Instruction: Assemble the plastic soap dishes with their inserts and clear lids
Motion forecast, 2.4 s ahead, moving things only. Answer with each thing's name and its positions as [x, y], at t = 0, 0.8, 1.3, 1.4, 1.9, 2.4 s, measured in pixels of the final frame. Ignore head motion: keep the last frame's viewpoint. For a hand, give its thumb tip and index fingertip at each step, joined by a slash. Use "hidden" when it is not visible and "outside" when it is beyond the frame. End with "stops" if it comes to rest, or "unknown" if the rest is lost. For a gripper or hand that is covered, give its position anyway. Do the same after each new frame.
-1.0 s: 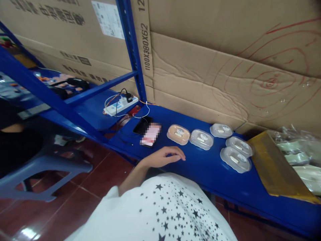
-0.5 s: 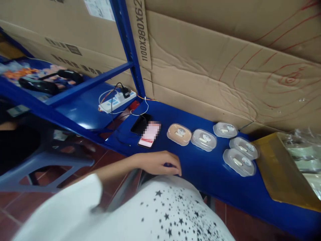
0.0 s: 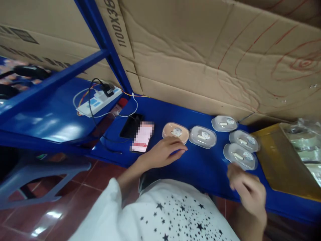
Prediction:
clear plastic lid with sticker: [176, 132] [176, 126] stops
clear plastic lid with sticker: [203, 136] [208, 128] [216, 116] stops
peach soap dish insert: [175, 133] [175, 133] [174, 141] [174, 142] [174, 133] [175, 130]
grey soap dish insert: [203, 138] [203, 138] [198, 141] [199, 140] [200, 133] [200, 126]
left hand: [184, 157]/[188, 157] [176, 134]/[175, 121] [174, 155]/[177, 149] [174, 153]/[178, 149] [178, 143]/[182, 140] [175, 155]/[179, 151]
right hand: [234, 182]/[228, 190] [206, 139]/[207, 129] [195, 151]/[198, 140] [196, 149]/[198, 141] [201, 139]/[200, 135] [200, 153]/[196, 146]

